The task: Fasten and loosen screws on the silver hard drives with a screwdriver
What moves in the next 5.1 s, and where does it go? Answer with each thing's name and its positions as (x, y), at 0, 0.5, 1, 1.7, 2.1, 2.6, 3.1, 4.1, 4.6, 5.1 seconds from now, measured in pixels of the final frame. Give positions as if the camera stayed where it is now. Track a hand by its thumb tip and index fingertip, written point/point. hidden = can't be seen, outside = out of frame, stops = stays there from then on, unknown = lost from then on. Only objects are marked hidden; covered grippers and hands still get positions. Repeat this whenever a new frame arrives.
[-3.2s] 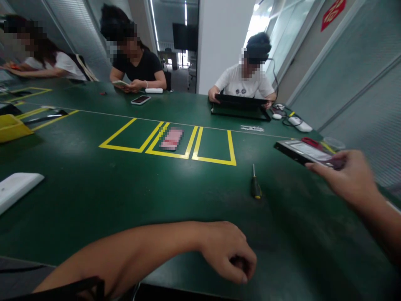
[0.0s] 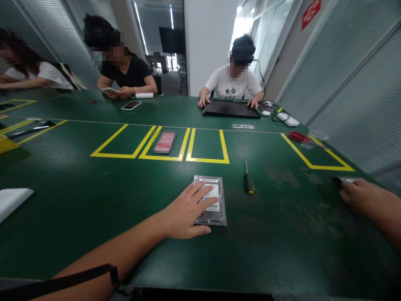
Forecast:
black and yellow screwdriver: (248, 180) (248, 180) (248, 180) (248, 180) (248, 180) (248, 180) (249, 171) (250, 160) (230, 166) (224, 172)
left hand: (208, 232)/(218, 199) (209, 234)/(217, 200) (207, 198)/(209, 190) (211, 200)/(216, 198) (207, 195)/(208, 194) (198, 183)/(198, 187) (199, 186)/(199, 190) (192, 177)/(193, 177) (194, 171)/(194, 174) (195, 175)/(196, 177)
right hand: (338, 192)/(343, 193) (244, 186)/(247, 191) (212, 194)/(216, 202) (214, 197)/(215, 203) (220, 196)/(214, 196) (242, 182)/(245, 175) (247, 181)/(246, 174) (252, 168)/(252, 165) (216, 177)/(218, 174) (205, 181)/(213, 180)

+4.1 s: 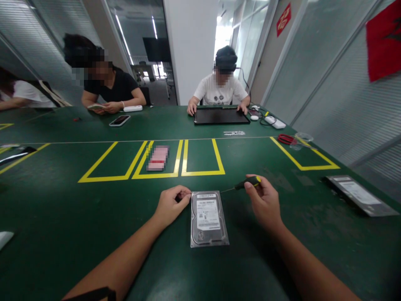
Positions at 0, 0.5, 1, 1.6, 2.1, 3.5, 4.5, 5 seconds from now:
black and yellow screwdriver: (244, 184) (225, 188) (220, 193) (221, 198) stops
right hand: (247, 183)/(247, 178) (214, 193)/(215, 189) (203, 198)/(210, 195) (203, 198)/(210, 196) stops

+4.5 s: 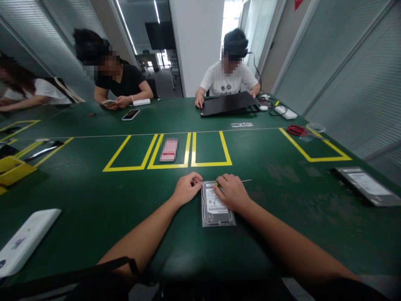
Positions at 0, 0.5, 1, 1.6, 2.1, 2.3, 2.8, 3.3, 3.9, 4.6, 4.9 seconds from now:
black and yellow screwdriver: (228, 182) (228, 183) (229, 180) (235, 165) (216, 162) (215, 162) (210, 161) stops
left hand: (201, 184)/(202, 181) (201, 184)/(202, 182) (204, 192)/(207, 191) (220, 233)/(231, 208) (225, 233)/(233, 209) (229, 233)/(235, 208) (233, 233)/(236, 208) stops
right hand: (214, 186)/(219, 184) (215, 186)/(218, 184) (217, 183)/(218, 176) (229, 166)/(228, 157) (211, 159)/(212, 157) (210, 161)/(211, 158) (205, 158)/(208, 154) stops

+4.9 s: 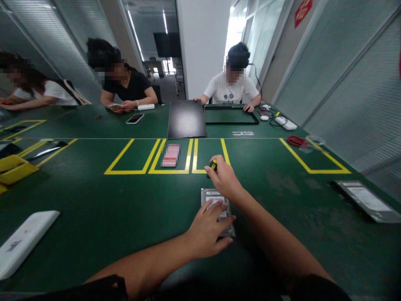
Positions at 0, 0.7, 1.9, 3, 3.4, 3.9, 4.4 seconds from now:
left hand: (232, 243)/(236, 218) (230, 242)/(235, 218) (230, 242)/(235, 218) (203, 193)/(199, 189) stops

